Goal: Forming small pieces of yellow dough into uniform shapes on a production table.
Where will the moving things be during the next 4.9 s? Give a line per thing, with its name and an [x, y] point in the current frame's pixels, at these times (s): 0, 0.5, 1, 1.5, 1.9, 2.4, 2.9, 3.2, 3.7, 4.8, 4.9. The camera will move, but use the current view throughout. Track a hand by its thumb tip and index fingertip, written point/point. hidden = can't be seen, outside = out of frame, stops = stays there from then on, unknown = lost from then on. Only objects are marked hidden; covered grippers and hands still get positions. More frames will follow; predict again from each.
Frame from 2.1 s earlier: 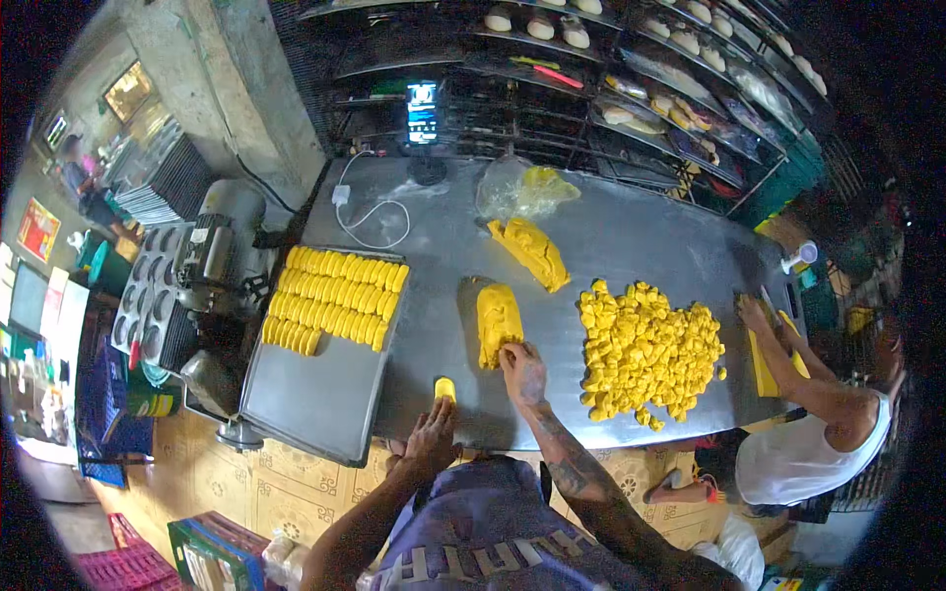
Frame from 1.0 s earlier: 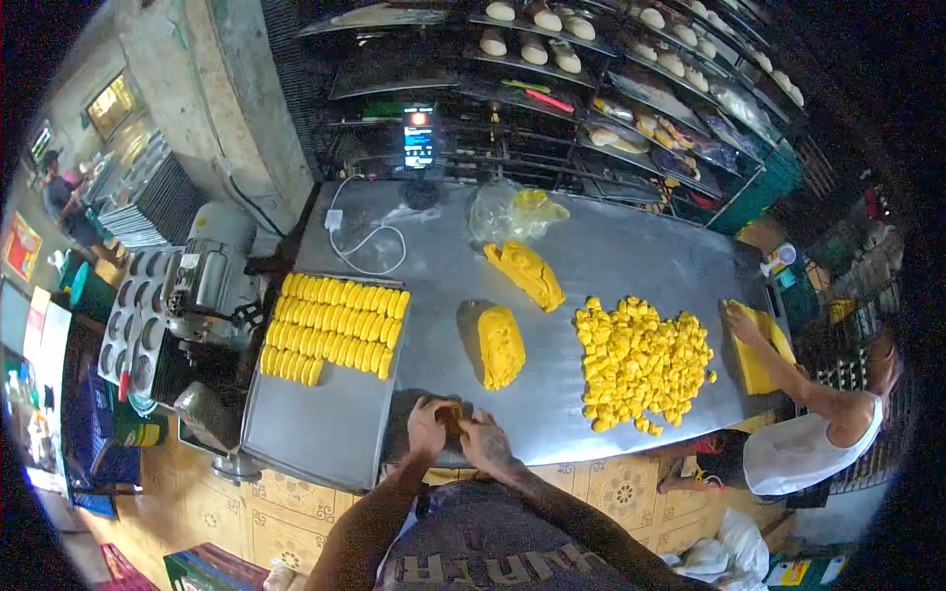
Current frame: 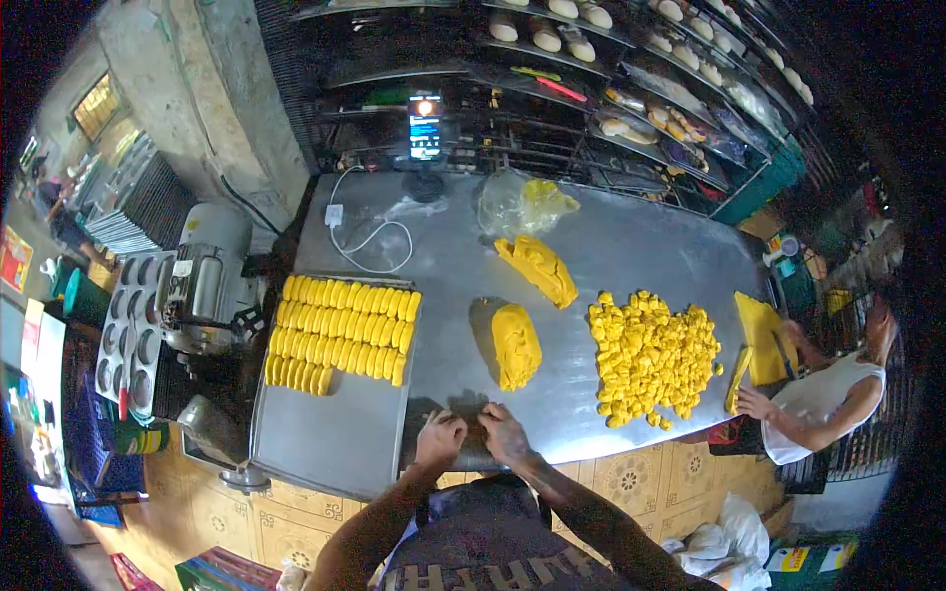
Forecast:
small yellow dough piece: [470, 427] [465, 422] [474, 435] [473, 435] [461, 429] [320, 375] [333, 381] stops
left hand: [465, 428]/[465, 420] [453, 432]/[457, 418] [468, 438]/[468, 432] [468, 439]/[465, 432] [456, 433]/[452, 429] [340, 381]/[336, 380] [329, 457]/[317, 448] [352, 520]/[341, 516] [349, 514]/[339, 508] [342, 507]/[333, 500] [343, 505]/[332, 496]
right hand: [488, 430]/[478, 416] [485, 424]/[477, 416] [491, 434]/[477, 422] [496, 441]/[480, 422] [513, 443]/[505, 427] [479, 446]/[475, 436] [443, 127]/[456, 102] [429, 115]/[432, 95] [399, 140]/[454, 120] [465, 182]/[512, 159] [498, 211]/[538, 190]

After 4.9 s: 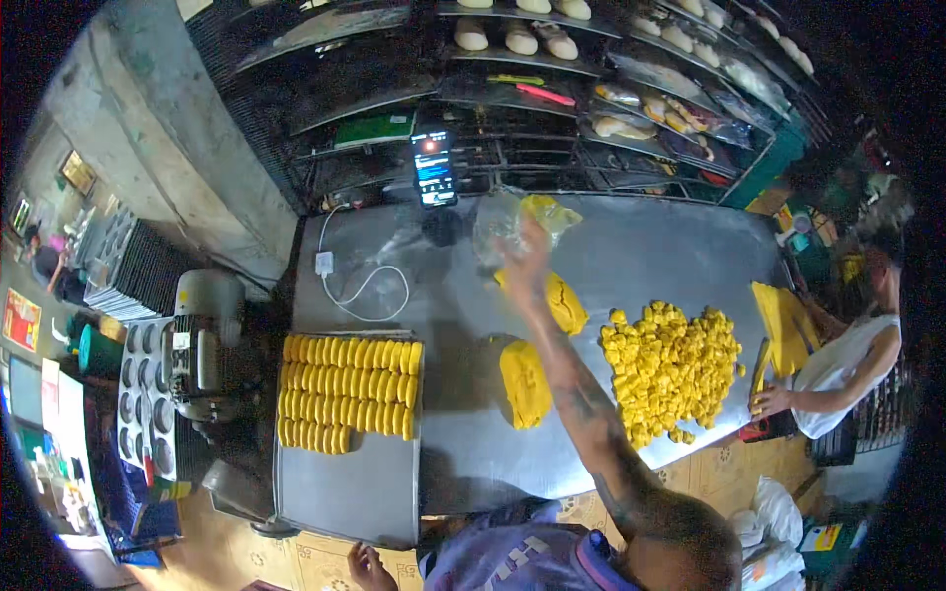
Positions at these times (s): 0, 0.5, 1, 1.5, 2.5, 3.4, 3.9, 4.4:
small yellow dough piece: hidden hidden [618, 322] [514, 460] [480, 452] stops
left hand: [371, 548]/[360, 541] [370, 498]/[366, 488] [480, 514]/[476, 507] [482, 492]/[483, 482] [503, 489]/[482, 458] [508, 501]/[492, 468] [505, 500]/[496, 471] [484, 446]/[476, 437]
right hand: [492, 243]/[533, 213] [625, 396]/[631, 383] [610, 333]/[616, 327] [512, 457]/[516, 446] [476, 446]/[475, 437] [531, 422]/[541, 408] [529, 421]/[532, 417] [489, 470]/[490, 453]

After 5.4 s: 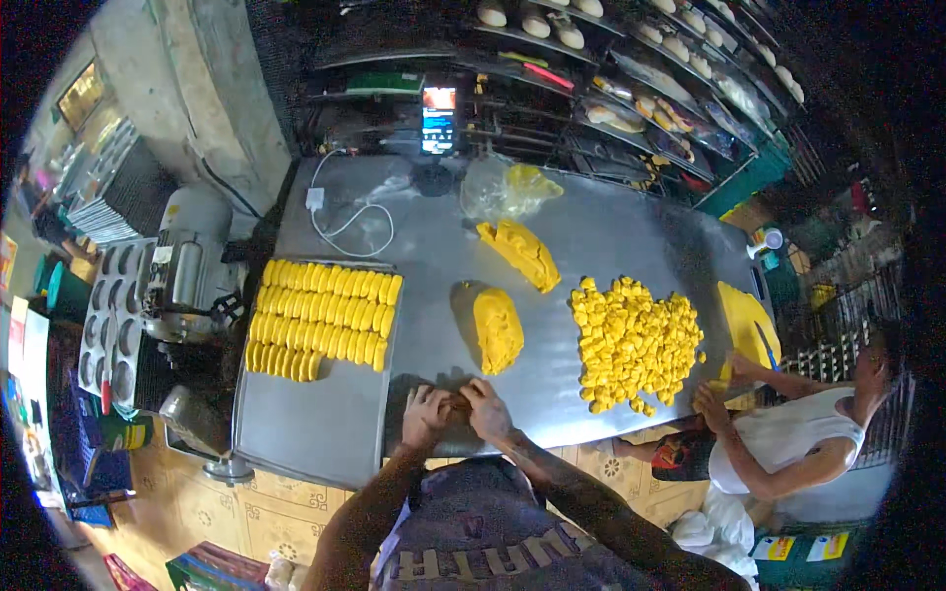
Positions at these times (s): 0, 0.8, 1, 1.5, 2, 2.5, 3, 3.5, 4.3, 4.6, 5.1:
small yellow dough piece: [457, 403] [451, 416] [449, 411] [447, 413] [315, 365] [322, 370] stops
small yellow dough piece: hidden hidden hidden hidden hidden [591, 344] [489, 418] [456, 408] stops
left hand: [448, 411]/[447, 401] [442, 421]/[443, 409] [444, 417]/[442, 404] [438, 421]/[434, 407] [326, 373]/[309, 360] [367, 422]/[354, 410] [441, 439]/[440, 424] [467, 459]/[462, 423] [475, 464]/[464, 425] [473, 464]/[468, 430] [477, 455]/[468, 432]
right hand: [475, 409]/[465, 393] [465, 412]/[457, 403] [464, 407]/[460, 402] [486, 420]/[478, 403] [503, 425]/[503, 413] [583, 355]/[583, 342] [489, 420]/[485, 409] [459, 410]/[460, 399] [490, 373]/[496, 369] [495, 371]/[500, 369] [469, 396]/[471, 399]

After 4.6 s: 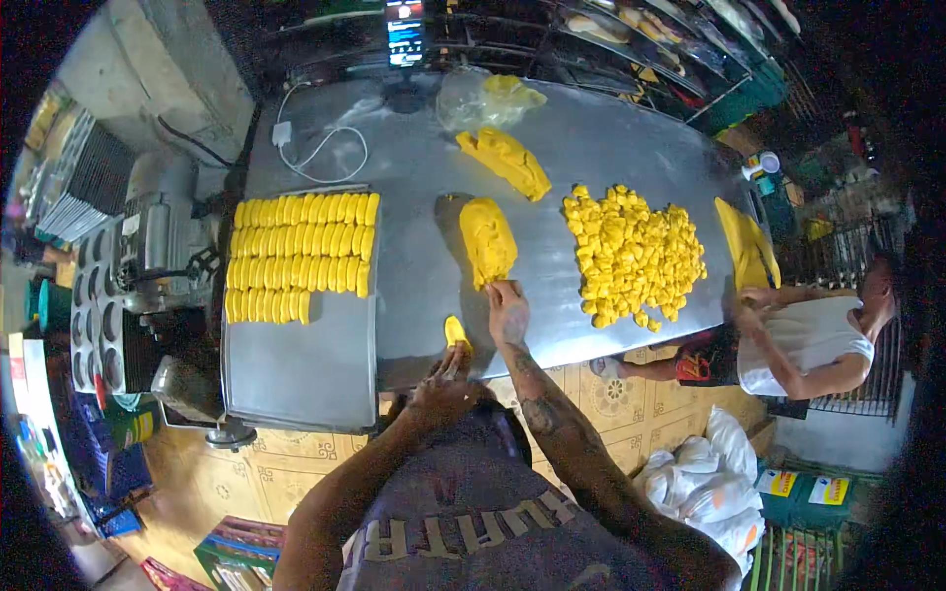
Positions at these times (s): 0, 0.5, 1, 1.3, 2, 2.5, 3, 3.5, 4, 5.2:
small yellow dough piece: [455, 332] [456, 337] [458, 334] [462, 338] [449, 337] [460, 353] [458, 351] [474, 356] [302, 308] [312, 309]
left hand: [475, 391]/[466, 354] [478, 380]/[466, 356] [444, 331]/[440, 321] [450, 341]/[449, 334] [446, 354]/[443, 339] [450, 361]/[447, 349] [454, 365]/[451, 351] [466, 361]/[464, 347] [313, 315]/[305, 307] [437, 375]/[435, 362]
right hand: [489, 288]/[493, 285] [464, 317]/[466, 320] [470, 355]/[468, 347] [476, 338]/[464, 324] [479, 341]/[463, 330] [471, 346]/[462, 337] [474, 349]/[462, 337] [492, 352]/[485, 330] [506, 348]/[505, 338] [463, 353]/[456, 343]

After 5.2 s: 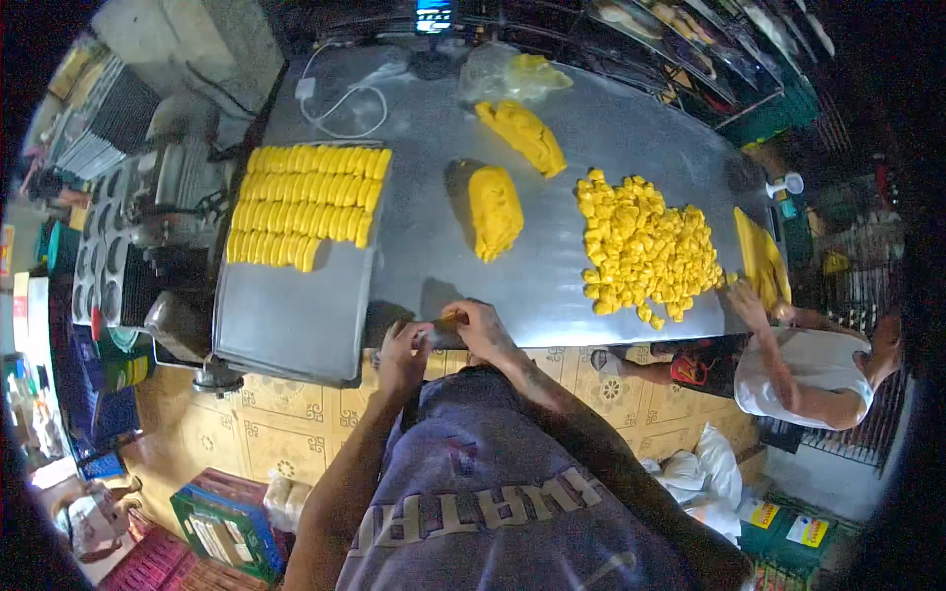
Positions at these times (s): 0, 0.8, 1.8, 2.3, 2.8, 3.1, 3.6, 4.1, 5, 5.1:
small yellow dough piece: [446, 322] [435, 297] [443, 293] [442, 295] [452, 290] [461, 281] [460, 286] [464, 289] [447, 314] [441, 306]
pinch of yellow filling: hidden hidden [499, 253] [461, 291] hidden hidden hidden hidden hidden hidden
left hand: [428, 340]/[427, 326] [465, 353]/[448, 314] [467, 357]/[457, 317] [470, 357]/[456, 326] [448, 294]/[445, 274] [458, 288]/[455, 276] [449, 293]/[445, 280] [454, 299]/[458, 280] [440, 321]/[437, 305] [439, 321]/[439, 303]
right hand: [456, 321]/[451, 309] [431, 288]/[439, 278] [493, 258]/[499, 255] [464, 294]/[466, 288] [460, 327]/[462, 307] [475, 284]/[470, 277] [473, 287]/[464, 277] [484, 293]/[470, 278] [467, 306]/[453, 295] [467, 305]/[451, 295]

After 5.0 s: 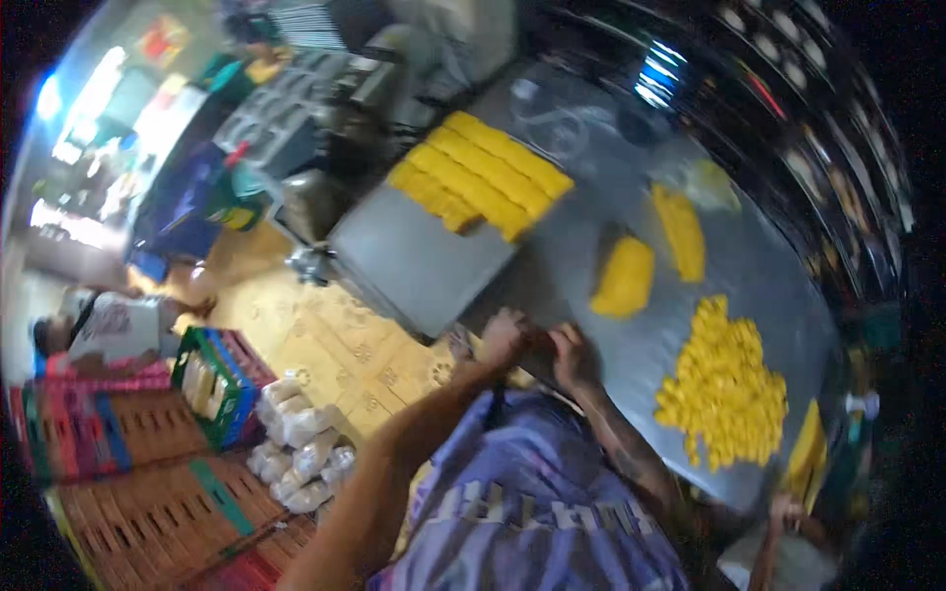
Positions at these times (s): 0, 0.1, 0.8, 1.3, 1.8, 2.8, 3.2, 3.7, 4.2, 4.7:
small yellow dough piece: [538, 340] [539, 329] [547, 346] [466, 218] [471, 226] stops
small yellow dough piece: hidden hidden hidden hidden [659, 396] [550, 327] [546, 316] [547, 327] stops
left hand: [527, 343]/[533, 329] [528, 341]/[537, 327] [531, 353]/[540, 335] [473, 237]/[466, 228] [497, 305]/[500, 297] [531, 373]/[549, 339] [527, 377]/[542, 341] [526, 388]/[543, 350] [523, 390]/[550, 352] [535, 375]/[538, 349]
right hand: [557, 344]/[552, 329] [557, 343]/[550, 327] [555, 358]/[554, 336] [569, 366]/[574, 356] [650, 400]/[661, 387] [552, 334]/[557, 320] [546, 309]/[558, 306] [593, 315]/[599, 317] [597, 313]/[600, 316] [559, 326]/[561, 322]

